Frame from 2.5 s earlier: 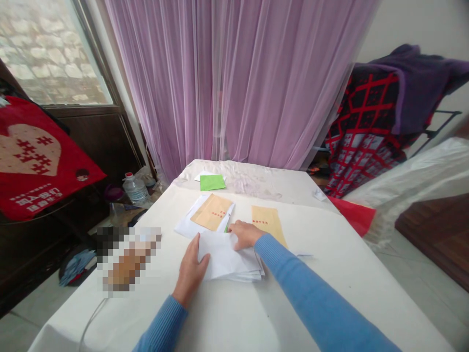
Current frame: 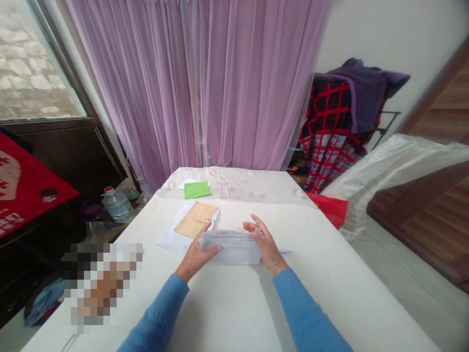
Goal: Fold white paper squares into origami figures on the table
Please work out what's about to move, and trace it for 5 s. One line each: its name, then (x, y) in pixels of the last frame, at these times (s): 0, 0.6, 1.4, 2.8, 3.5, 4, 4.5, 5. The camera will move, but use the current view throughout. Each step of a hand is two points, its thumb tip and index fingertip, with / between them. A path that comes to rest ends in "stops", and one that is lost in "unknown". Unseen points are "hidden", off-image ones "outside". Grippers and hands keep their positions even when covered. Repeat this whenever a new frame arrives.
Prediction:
stack of white paper sheets: (229, 246) (231, 246) (230, 249) (230, 258) (230, 255) (228, 251) (236, 243) (236, 234)
left hand: (220, 247)/(212, 225) (221, 256)/(216, 241) (218, 238)/(212, 230) (215, 290)/(219, 263) (212, 258)/(206, 261) (218, 252)/(215, 250) (221, 223)/(218, 222) (225, 230)/(230, 232)
right hand: (256, 232)/(252, 216) (253, 229)/(253, 222) (251, 236)/(248, 225) (242, 253)/(240, 238) (242, 249)/(241, 238) (242, 249)/(241, 237) (240, 233)/(240, 233) (242, 229)/(241, 230)

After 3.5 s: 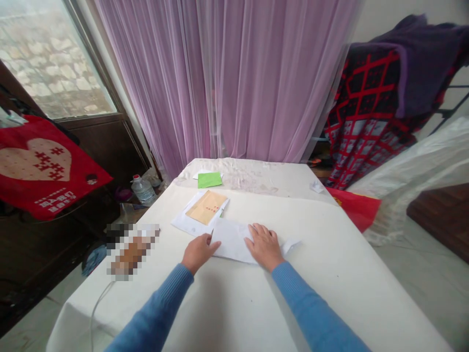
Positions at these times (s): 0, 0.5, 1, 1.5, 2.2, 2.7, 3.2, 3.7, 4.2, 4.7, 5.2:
stack of white paper sheets: (236, 242) (235, 238) (242, 231) (243, 222) (250, 219) (250, 216) stops
left hand: (218, 242)/(213, 244) (224, 237)/(222, 236) (228, 211)/(225, 210) (232, 218)/(237, 221) (240, 230)/(240, 228) (250, 229)/(244, 227) (239, 224)/(240, 228) (240, 225)/(240, 229) (247, 225)/(243, 226) (243, 224)/(244, 227) (241, 219)/(243, 226)
right hand: (247, 238)/(248, 227) (247, 238)/(248, 227) (246, 223)/(247, 223) (249, 219)/(248, 220) (260, 218)/(265, 208) (251, 227)/(254, 218) (249, 238)/(248, 225) (253, 228)/(249, 224) (257, 218)/(257, 226) (250, 235)/(250, 222) (253, 228)/(252, 222)

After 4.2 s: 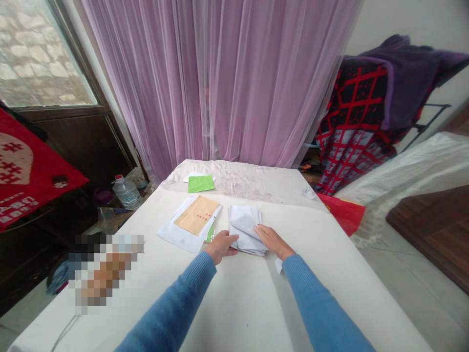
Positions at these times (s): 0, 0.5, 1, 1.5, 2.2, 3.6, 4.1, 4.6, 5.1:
stack of white paper sheets: (245, 228) (245, 224) (246, 225) (244, 224) (245, 222) (267, 212) stops
paper pile topped by a brown envelope: (193, 219) (193, 219) (193, 219) (193, 219) (193, 219) (193, 219) (191, 215) (176, 198) (161, 182)
brown envelope with white papers: hidden hidden hidden hidden hidden (227, 223) (241, 185) (239, 183) (203, 210)
left hand: (241, 235)/(237, 236) (236, 234)/(237, 237) (235, 229)/(237, 236) (237, 230)/(237, 237) (235, 225)/(237, 237) (218, 228)/(217, 226) (225, 231)/(216, 220) unknown
right hand: (252, 227)/(251, 236) (245, 246)/(244, 231) (247, 239)/(245, 230) (246, 243)/(243, 228) (246, 244)/(238, 235) (235, 222)/(232, 219) (250, 196)/(246, 187) (249, 194)/(244, 186) (209, 213)/(202, 210)

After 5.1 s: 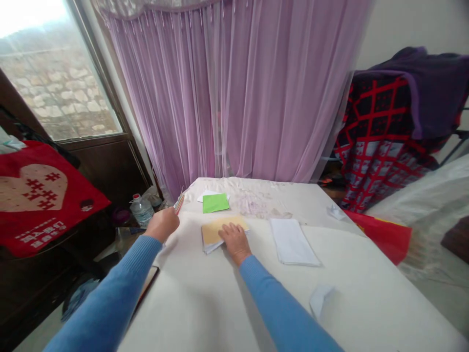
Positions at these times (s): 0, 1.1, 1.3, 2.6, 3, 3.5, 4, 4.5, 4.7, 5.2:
stack of white paper sheets: (292, 242) (292, 242) (292, 242) (278, 237) (228, 259) (227, 255) (228, 258) (223, 232) (223, 228) (216, 221)
paper pile topped by a brown envelope: (178, 204) (224, 226) (224, 226) (206, 235) stops
brown envelope with white papers: (220, 233) (240, 242) (240, 242) hidden hidden hidden hidden hidden hidden hidden
left hand: (174, 217)/(174, 219) (230, 246)/(231, 238) (229, 246)/(231, 239) (258, 241)/(262, 244) (215, 256)/(214, 251) (242, 272)/(238, 252) (216, 257)/(221, 250) (193, 247)/(195, 245) (197, 247)/(197, 245) (197, 248)/(198, 245)
right hand: (226, 236)/(219, 232) (246, 258)/(241, 252) (256, 250)/(251, 243) (279, 249)/(275, 244) (243, 270)/(242, 257) (248, 277)/(241, 261) (239, 262)/(240, 267) (236, 242)/(238, 246) (232, 237)/(233, 242) (234, 229)/(231, 228)

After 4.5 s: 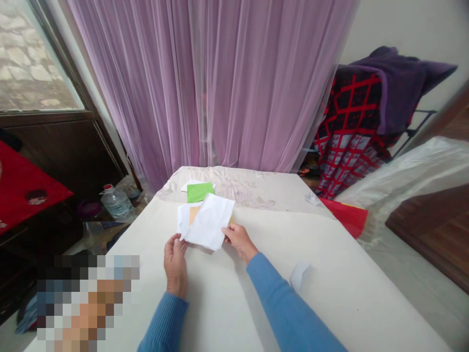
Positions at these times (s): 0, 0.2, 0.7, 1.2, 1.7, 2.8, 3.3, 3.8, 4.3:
stack of white paper sheets: (210, 221) (209, 217) (203, 210) (205, 224) (206, 214) (210, 219) stops
small folded white origami piece: (299, 275) (299, 275) (299, 275) (299, 275) hidden (300, 270) (288, 258) (277, 257) (273, 262)
left hand: (177, 238)/(179, 235) (181, 237)/(181, 235) (181, 238)/(182, 235) (181, 238)/(181, 236) (177, 239)/(177, 236) (215, 253)/(221, 249) (216, 257)/(225, 252) (269, 260)/(265, 249) (262, 260)/(265, 254)
right hand: (222, 230)/(225, 233) (218, 225)/(220, 230) (221, 217)/(217, 217) (223, 228)/(218, 229) (222, 204)/(219, 207) (320, 264)/(303, 251) (299, 258)/(293, 258) (286, 256)/(283, 260) (284, 261)/(278, 263)

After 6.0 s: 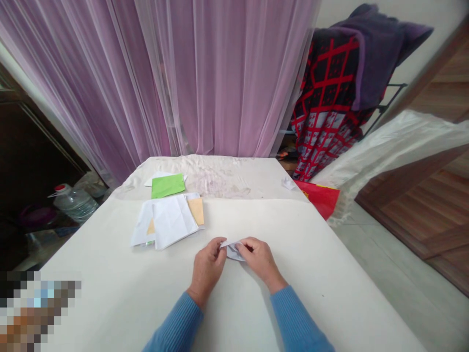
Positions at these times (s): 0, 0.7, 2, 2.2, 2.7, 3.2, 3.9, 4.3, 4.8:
small folded white origami piece: (234, 251) (232, 250) (231, 245) (229, 246) (229, 245) (230, 247) (228, 245) (226, 245) (226, 248)
left hand: (222, 249)/(225, 241) (222, 251)/(221, 230) (219, 246)/(219, 243) (219, 245)/(217, 247) (220, 245)/(220, 246) (222, 245)/(222, 246) (225, 240)/(224, 246) (223, 245)/(221, 246) (221, 237)/(224, 244)
right hand: (238, 245)/(235, 252) (239, 243)/(236, 253) (246, 244)/(239, 240) (242, 245)/(237, 242) (240, 245)/(236, 244) (241, 244)/(237, 245) (238, 244)/(231, 243) (232, 246)/(231, 247) (234, 246)/(232, 247)

